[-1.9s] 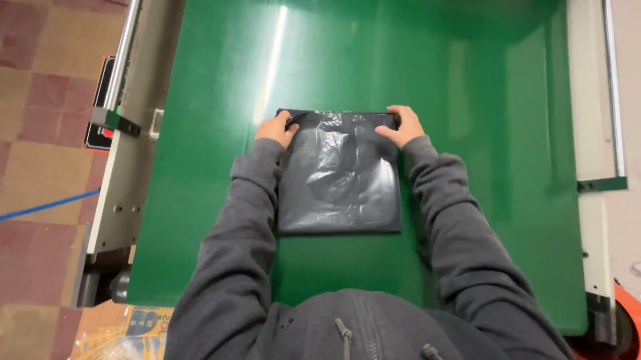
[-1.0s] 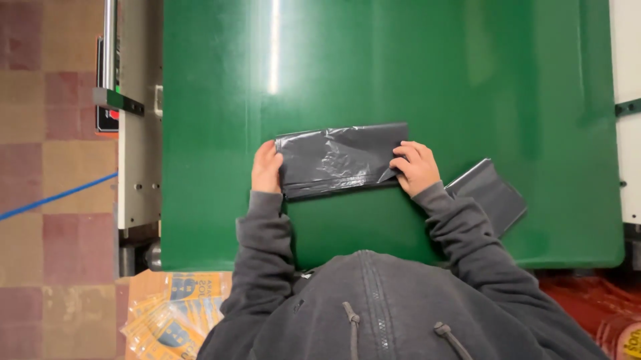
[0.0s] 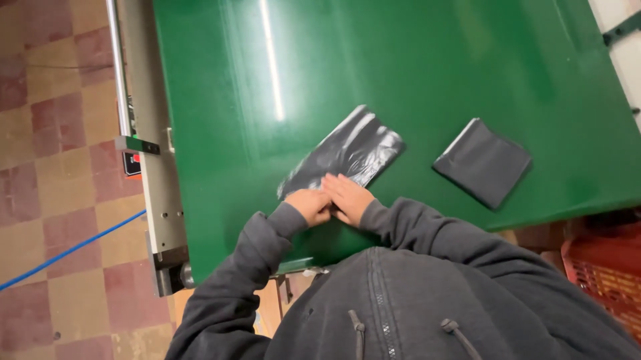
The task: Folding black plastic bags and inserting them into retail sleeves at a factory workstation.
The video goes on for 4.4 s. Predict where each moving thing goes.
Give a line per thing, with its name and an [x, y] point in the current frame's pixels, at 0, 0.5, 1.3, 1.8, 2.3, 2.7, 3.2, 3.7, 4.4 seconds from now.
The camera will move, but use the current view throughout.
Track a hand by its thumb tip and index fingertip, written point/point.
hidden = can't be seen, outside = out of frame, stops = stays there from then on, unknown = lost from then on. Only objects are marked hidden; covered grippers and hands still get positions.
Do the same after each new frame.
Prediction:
black plastic bag: [343, 160] [354, 172] [360, 185] [370, 164] [394, 208] [411, 219] [371, 213] [340, 223] [320, 223]
yellow printed clear sleeve: hidden hidden outside outside [193, 270] [304, 176] [303, 175] [299, 174] [293, 196]
left hand: [328, 214]/[324, 209] [330, 168]/[320, 174] [236, 321]/[235, 320] outside [252, 266]/[252, 263] [341, 207]/[330, 198] [340, 195]/[331, 189] [336, 193]/[334, 189] [293, 231]/[287, 240]
right hand: [335, 213]/[325, 192] [373, 174]/[372, 173] [359, 177]/[358, 174] [368, 159]/[365, 155] [400, 190]/[393, 184] [427, 203]/[420, 193] [390, 206]/[388, 198] [346, 202]/[349, 193] [329, 196]/[332, 194]

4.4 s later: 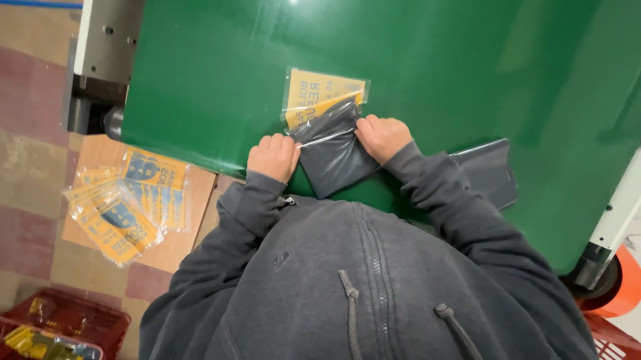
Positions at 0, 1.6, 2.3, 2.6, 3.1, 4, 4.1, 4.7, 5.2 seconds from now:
black plastic bag: [334, 150] [227, 94] [247, 136] stops
black plastic bag: [486, 175] hidden hidden [445, 156] [420, 184] [380, 209] [374, 217] [362, 225] [323, 221]
yellow printed clear sleeve: [325, 105] [224, 99] [247, 135] stops
yellow printed clear sleeve: hidden [75, 253] [122, 216] [79, 200] [366, 134] [381, 140] [381, 143] [375, 157] [336, 166]
left hand: [298, 143]/[287, 149] [205, 161]/[209, 170] [158, 207]/[151, 214] [98, 199]/[98, 196] [362, 164]/[357, 158] [380, 184]/[383, 160] [378, 178]/[380, 167] [371, 186]/[374, 184] [304, 176]/[295, 179]

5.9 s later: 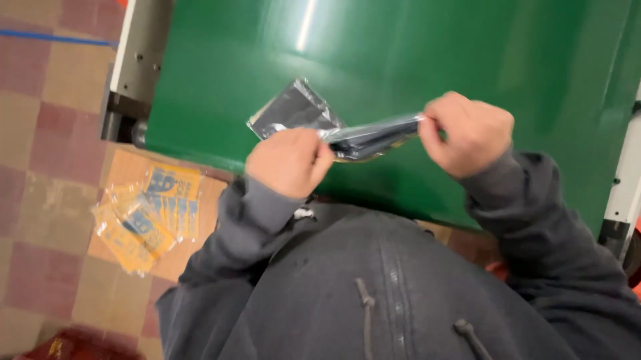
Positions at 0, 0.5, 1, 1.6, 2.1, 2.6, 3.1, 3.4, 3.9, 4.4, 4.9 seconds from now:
black plastic bag: [371, 138] [313, 82] [329, 99] [375, 95] hidden hidden hidden hidden hidden hidden hidden
yellow printed clear sleeve: [295, 112] hidden hidden [390, 109] [437, 187] [497, 311] outside [484, 320] outside hidden hidden
yellow printed clear sleeve: [371, 138] [313, 82] [329, 99] [375, 95] [397, 207] [529, 282] outside hidden hidden hidden hidden
left hand: [324, 143]/[309, 154] [311, 135]/[303, 137] [347, 133]/[342, 96] [337, 128]/[349, 125] [372, 119]/[415, 138] [472, 250]/[495, 242] [494, 287]/[510, 278] [473, 272]/[474, 272] [416, 270]/[414, 267] [382, 304]/[375, 292] [382, 258]/[376, 261]
right hand: [420, 112]/[429, 123] [362, 93]/[370, 98] [382, 105]/[382, 107] [400, 80]/[406, 88] [451, 246]/[462, 245] [497, 335]/[513, 298] outside [483, 344]/[479, 339] [515, 342]/[516, 331] [362, 260]/[337, 247] [390, 214]/[357, 218]

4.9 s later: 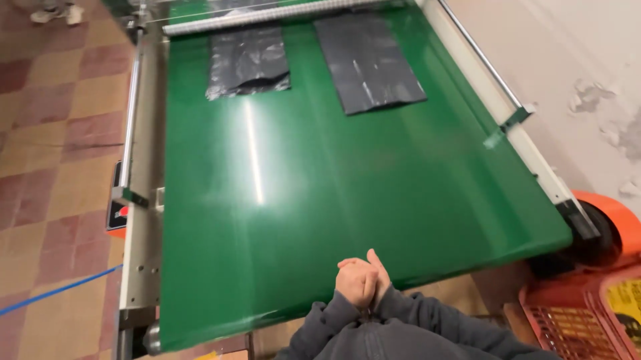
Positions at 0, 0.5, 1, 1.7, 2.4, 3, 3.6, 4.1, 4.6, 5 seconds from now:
black plastic bag: [369, 62] [369, 62] [402, 204] [345, 187] [345, 179] [354, 186] [352, 197] [364, 209] [365, 220] [382, 224]
left hand: [375, 273]/[374, 281] [396, 299]/[400, 268] [407, 295]/[406, 291] [299, 176]/[296, 179] [296, 181]/[324, 181] [285, 192]/[308, 195] [316, 177]/[330, 182] [328, 204]/[314, 194] [363, 238]/[347, 209] [377, 243]/[368, 243]
right hand: [370, 255]/[348, 272] [441, 274]/[461, 253] [475, 275]/[503, 269] [370, 147]/[375, 144] [365, 152]/[363, 149] [380, 154]/[379, 150] [369, 153]/[369, 147] [411, 204]/[408, 189] [387, 203]/[397, 178] [384, 250]/[373, 234]

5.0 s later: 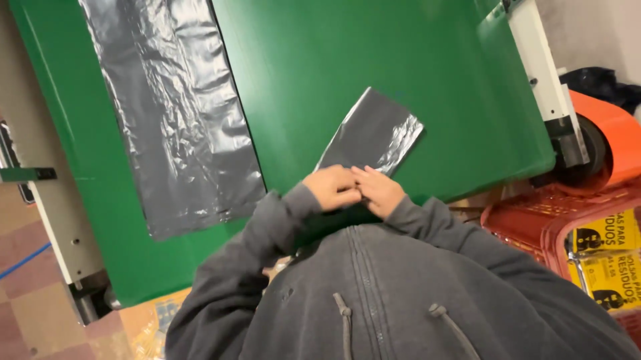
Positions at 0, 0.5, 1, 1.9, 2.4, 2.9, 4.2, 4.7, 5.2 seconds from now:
black plastic bag: [369, 140] [354, 153] [354, 125] stops
black plastic bag: [175, 108] [175, 108] [178, 99] [254, 101] [248, 102] [241, 133] [261, 133] [272, 143] [291, 146]
left hand: [354, 189]/[345, 185] [326, 165]/[310, 149] [208, 230]/[178, 200] [134, 83]/[131, 83] [101, 38]/[92, 42] [96, 118]/[139, 106] [211, 179]/[208, 177] [219, 146]/[214, 154] [206, 174]/[202, 182]
right hand: [363, 194]/[350, 178] [384, 155]/[390, 143] [210, 179]/[197, 165] [244, 71]/[255, 49] [232, 31]/[236, 11] [242, 107]/[226, 104] [229, 182]/[217, 150] [276, 149]/[279, 146] [231, 160]/[229, 140]

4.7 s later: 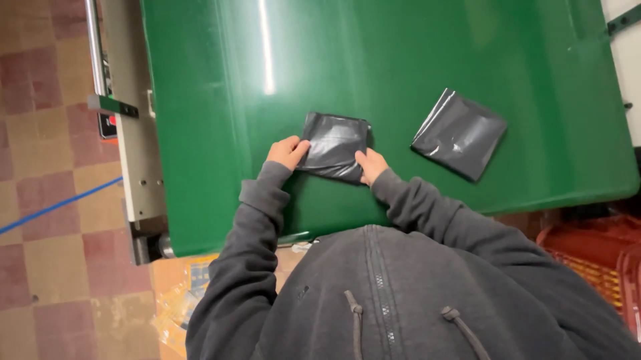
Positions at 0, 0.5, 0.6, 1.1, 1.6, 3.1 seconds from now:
black plastic bag: [335, 147] [327, 176] [310, 184] [346, 136] [369, 178] [344, 180]
yellow printed clear sleeve: hidden hidden hidden [227, 331] [195, 296] [275, 153]
left hand: [306, 143]/[297, 150] [305, 167]/[298, 175] [269, 205]/[266, 204] [234, 307]/[234, 312] [203, 290]/[200, 285] [312, 177]/[297, 155]
right hand: [356, 152]/[356, 150] [325, 156]/[325, 137] [317, 154]/[318, 147] [344, 121]/[341, 116] [375, 158]/[365, 146] [358, 169]/[356, 158]

